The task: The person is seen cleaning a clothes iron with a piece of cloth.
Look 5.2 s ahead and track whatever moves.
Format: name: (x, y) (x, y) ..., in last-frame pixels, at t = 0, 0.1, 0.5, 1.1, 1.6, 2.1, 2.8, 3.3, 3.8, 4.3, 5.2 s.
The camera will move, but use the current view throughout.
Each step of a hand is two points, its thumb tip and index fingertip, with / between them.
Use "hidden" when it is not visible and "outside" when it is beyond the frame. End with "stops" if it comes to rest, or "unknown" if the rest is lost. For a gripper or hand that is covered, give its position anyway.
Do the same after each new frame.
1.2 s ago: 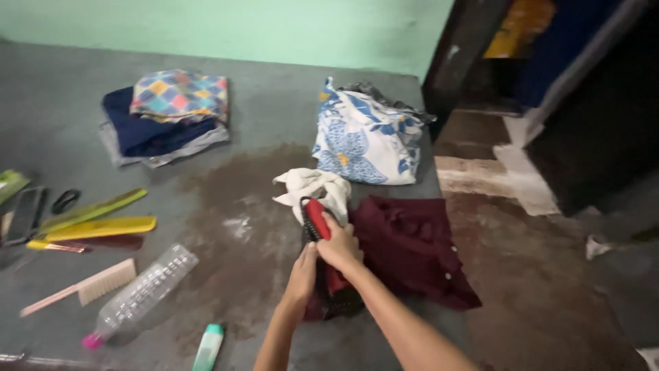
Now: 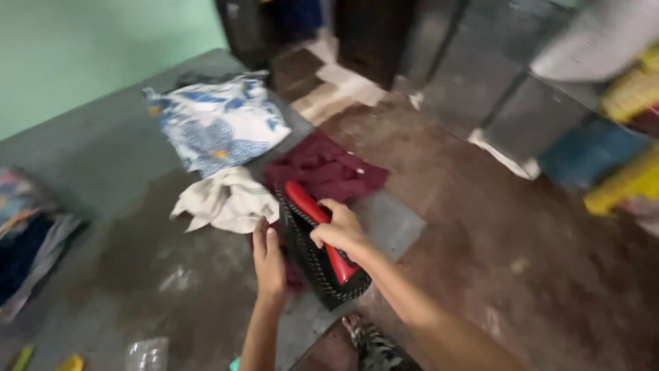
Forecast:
red and black clothes iron: (320, 245) (340, 245) (440, 255) outside outside outside outside outside outside outside outside
left hand: (270, 230)/(264, 217) (299, 227)/(295, 213) (409, 228)/(408, 216) outside outside outside outside outside outside outside outside
right hand: (319, 239)/(316, 209) (343, 241)/(342, 207) (449, 251)/(448, 221) outside outside outside outside outside outside outside outside

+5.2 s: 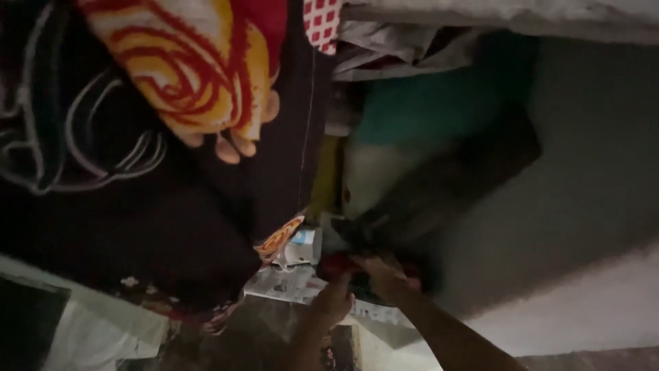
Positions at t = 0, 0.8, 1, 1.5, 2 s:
left hand: (351, 294)/(349, 278) (357, 292)/(361, 270) (362, 296)/(358, 267) (367, 296)/(365, 260) (358, 297)/(356, 257)
right hand: (360, 280)/(351, 256) (372, 277)/(355, 256) (368, 275)/(357, 253) (386, 292)/(373, 258) (381, 283)/(364, 255)

